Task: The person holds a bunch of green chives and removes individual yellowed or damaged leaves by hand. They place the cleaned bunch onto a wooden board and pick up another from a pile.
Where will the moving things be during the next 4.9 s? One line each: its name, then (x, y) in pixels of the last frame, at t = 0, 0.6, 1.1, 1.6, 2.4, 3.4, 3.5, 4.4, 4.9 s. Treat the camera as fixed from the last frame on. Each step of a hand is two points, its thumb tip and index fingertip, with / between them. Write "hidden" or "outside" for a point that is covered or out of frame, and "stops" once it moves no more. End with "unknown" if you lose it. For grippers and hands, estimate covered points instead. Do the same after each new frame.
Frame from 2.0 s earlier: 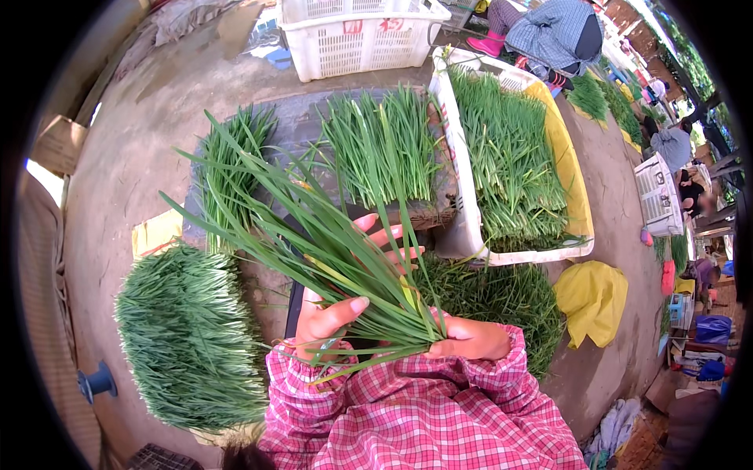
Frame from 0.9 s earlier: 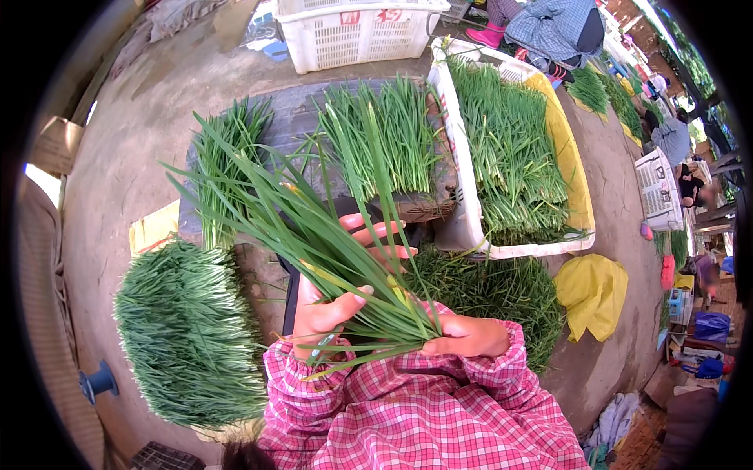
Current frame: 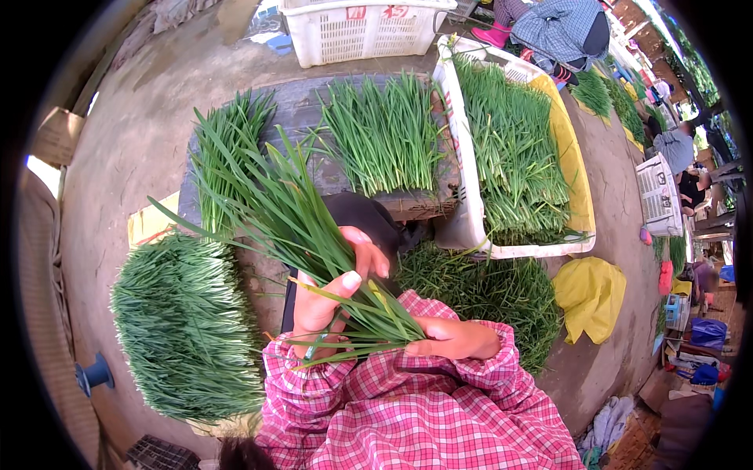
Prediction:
bunch of green chives: (315, 244) (313, 240) (336, 242) (329, 243) (300, 270) (294, 282) (294, 283) (312, 305) (322, 305)
handful of yellowed chive leaves: hidden hidden hidden (446, 295) (416, 322) (501, 300) (496, 301) (468, 320) (472, 326)
left hand: (356, 278)/(362, 237) (338, 235)/(355, 255) (368, 247)/(399, 232) (351, 232)/(374, 247) (279, 237)/(303, 250) (231, 248)/(248, 259) (231, 251)/(249, 262) (238, 282)/(265, 287) (253, 274)/(280, 280)
right hand: (408, 351)/(380, 327) (409, 331)/(407, 276) (378, 292)/(398, 269) (446, 296)/(446, 290) (418, 354)/(431, 313) (497, 304)/(485, 304) (489, 305)/(475, 302) (442, 331)/(430, 323) (439, 332)/(430, 338)

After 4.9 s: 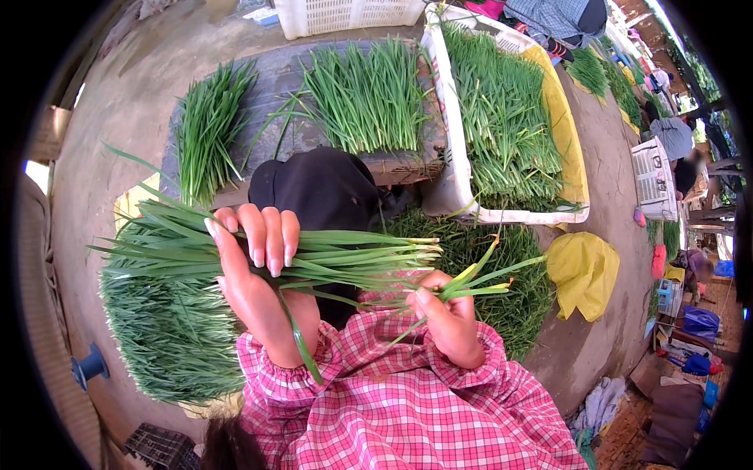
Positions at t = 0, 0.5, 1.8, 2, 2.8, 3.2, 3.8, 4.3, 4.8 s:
bunch of green chives: (280, 254) (282, 252) (284, 262) (298, 259) (305, 246) (313, 241) (281, 253) (291, 251) (303, 255)
handful of yellowed chive leaves: (456, 287) (447, 279) (452, 255) (439, 244) (445, 265) (457, 263) hidden hidden hidden
left hand: (207, 220)/(234, 225) (218, 216)/(243, 219) (236, 238)/(276, 244) (245, 238)/(289, 249) (256, 202)/(286, 222) (264, 192)/(292, 215) (199, 213)/(222, 224) (217, 216)/(243, 224) (215, 227)/(251, 236)
right hand: (418, 292)/(410, 300) (421, 283)/(405, 289) (414, 262)/(409, 247) (409, 255)/(397, 237) (411, 280)/(407, 267) (423, 271)/(417, 264) (438, 287)/(455, 249) (408, 294)/(420, 277) (409, 273)/(416, 258)

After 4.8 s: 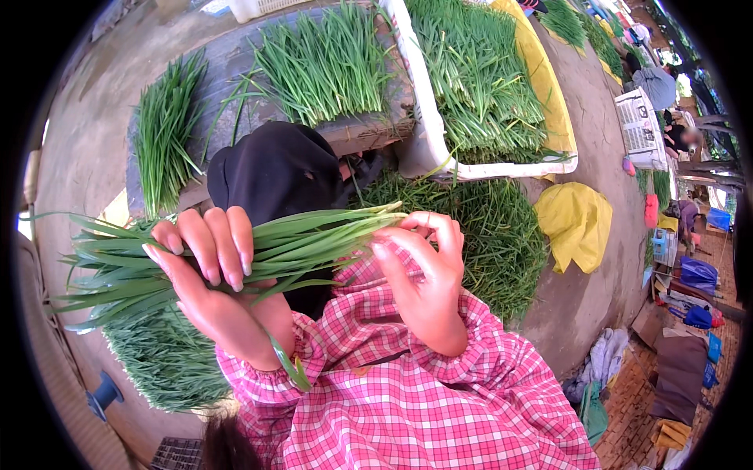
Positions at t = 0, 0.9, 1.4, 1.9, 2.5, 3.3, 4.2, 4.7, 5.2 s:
bunch of green chives: (241, 253) (220, 248) (238, 241) (235, 237) (229, 240) (221, 239) (218, 248) (226, 247) (213, 251)
left hand: (143, 242)/(180, 243) (129, 233)/(147, 238) (148, 227)/(166, 230) (143, 231)/(155, 245) (142, 234)/(160, 239) (132, 242)/(144, 251) (142, 234)/(152, 245) (140, 239)/(155, 237) (130, 245)/(141, 246)
right hand: (379, 248)/(385, 231) (461, 218)/(459, 197) (407, 260)/(387, 240) (351, 422)/(347, 409) (371, 447)/(368, 418) (383, 384)/(375, 357) (354, 232)/(367, 187) (349, 232)/(360, 177) (433, 187)/(441, 162)

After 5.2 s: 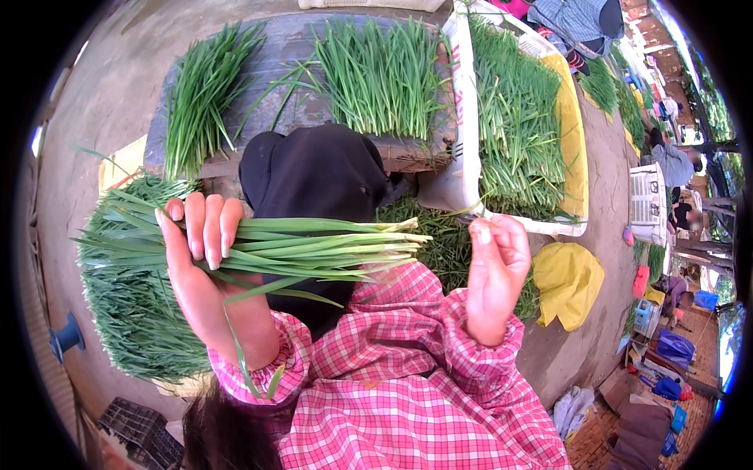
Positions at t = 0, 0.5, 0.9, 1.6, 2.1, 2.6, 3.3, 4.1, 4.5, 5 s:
bunch of green chives: (259, 244) (253, 238) (244, 231) (258, 248) (257, 255) (260, 251) (271, 246) (279, 249) (282, 251) (273, 245)
left hand: (160, 210)/(174, 216) (192, 193)/(217, 203) (208, 188)/(235, 199) (180, 212)/(201, 220) (174, 221)/(194, 228) (180, 214)/(196, 224) (189, 208)/(197, 220) (195, 206)/(204, 219) stops
right hand: (479, 233)/(490, 213) (376, 303)/(359, 279) (384, 319)/(387, 314) (395, 312)/(402, 282) (400, 291)/(397, 264) (446, 285)/(437, 285) (384, 303)/(376, 265) (383, 320)/(360, 251) (394, 293)/(390, 255) (448, 288)/(442, 272)

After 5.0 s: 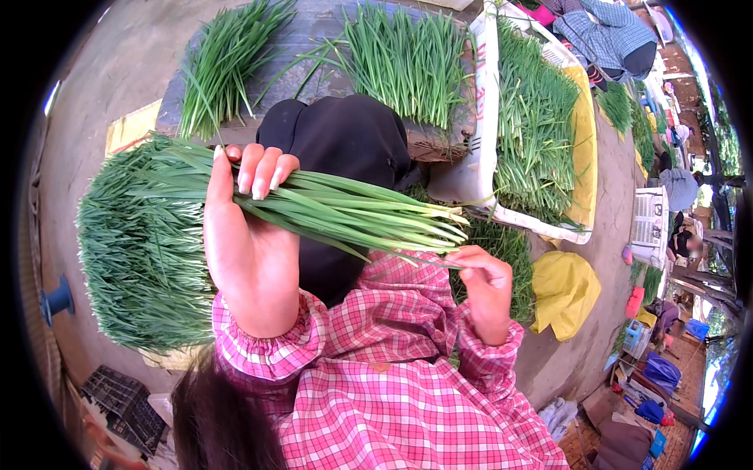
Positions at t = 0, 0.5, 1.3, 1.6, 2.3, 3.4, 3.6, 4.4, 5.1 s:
bunch of green chives: (296, 200) (301, 203) (306, 203) (298, 202) (250, 160) (314, 133) (357, 136) (570, 252) (544, 224)
left hand: (219, 149)/(229, 161) (222, 148)/(228, 162) (226, 150)/(236, 162) (217, 146)/(219, 160) (261, 131)/(309, 137) (367, 158)/(368, 131) (411, 178)/(412, 121) (493, 279)/(521, 247) (521, 335)/(540, 293)
right hand: (461, 271)/(456, 255) (438, 272)/(442, 225) (456, 258)/(455, 247) (477, 254)/(472, 242) (415, 295)/(410, 201) (382, 292)/(370, 276) (400, 285)/(387, 263) (533, 306)/(522, 303) (502, 334)/(471, 327)

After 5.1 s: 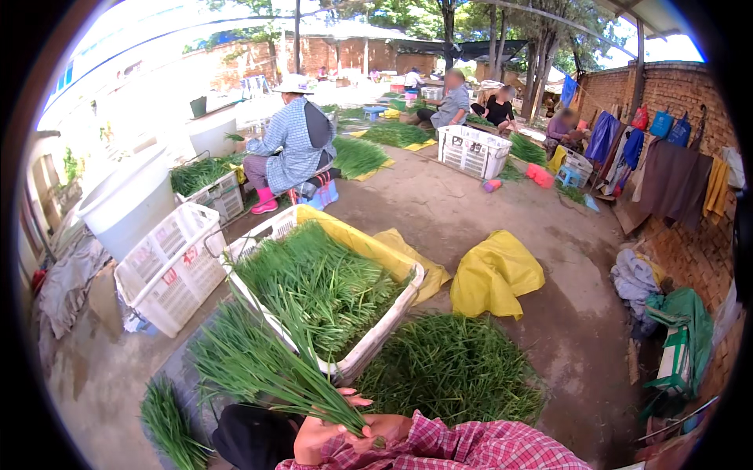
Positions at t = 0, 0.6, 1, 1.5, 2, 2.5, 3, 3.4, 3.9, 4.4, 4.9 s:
bunch of green chives: (294, 382) (279, 384) (289, 385) (307, 393) (298, 389) (262, 386) (257, 387) (283, 389) (284, 388) (271, 388) (288, 386)
thin chive leaf: hidden hidden hidden hidden (320, 411) (355, 427) (381, 364) hidden hidden hidden hidden
long chive leaf: hidden hidden hidden hidden hidden hidden hidden (290, 359) (303, 344) (335, 376) (328, 406)
left hand: (348, 425)/(352, 391) (327, 411)/(333, 397) (327, 421)/(332, 402) (334, 430)/(340, 412) (333, 426)/(332, 409) (288, 400)/(301, 403) (276, 418)/(295, 404) (296, 422)/(319, 405) (297, 420)/(319, 403) (302, 425)/(317, 407) (317, 423)/(332, 411)
right hand: (365, 426)/(356, 440) (366, 451)/(347, 446) (382, 409)/(370, 392) (322, 416)/(320, 403) (328, 398)/(326, 395) (397, 388)/(396, 392) (404, 358)/(398, 353) (307, 382)/(293, 365) (305, 389)/(303, 381) (346, 396)/(336, 390) (351, 399)/(339, 396)

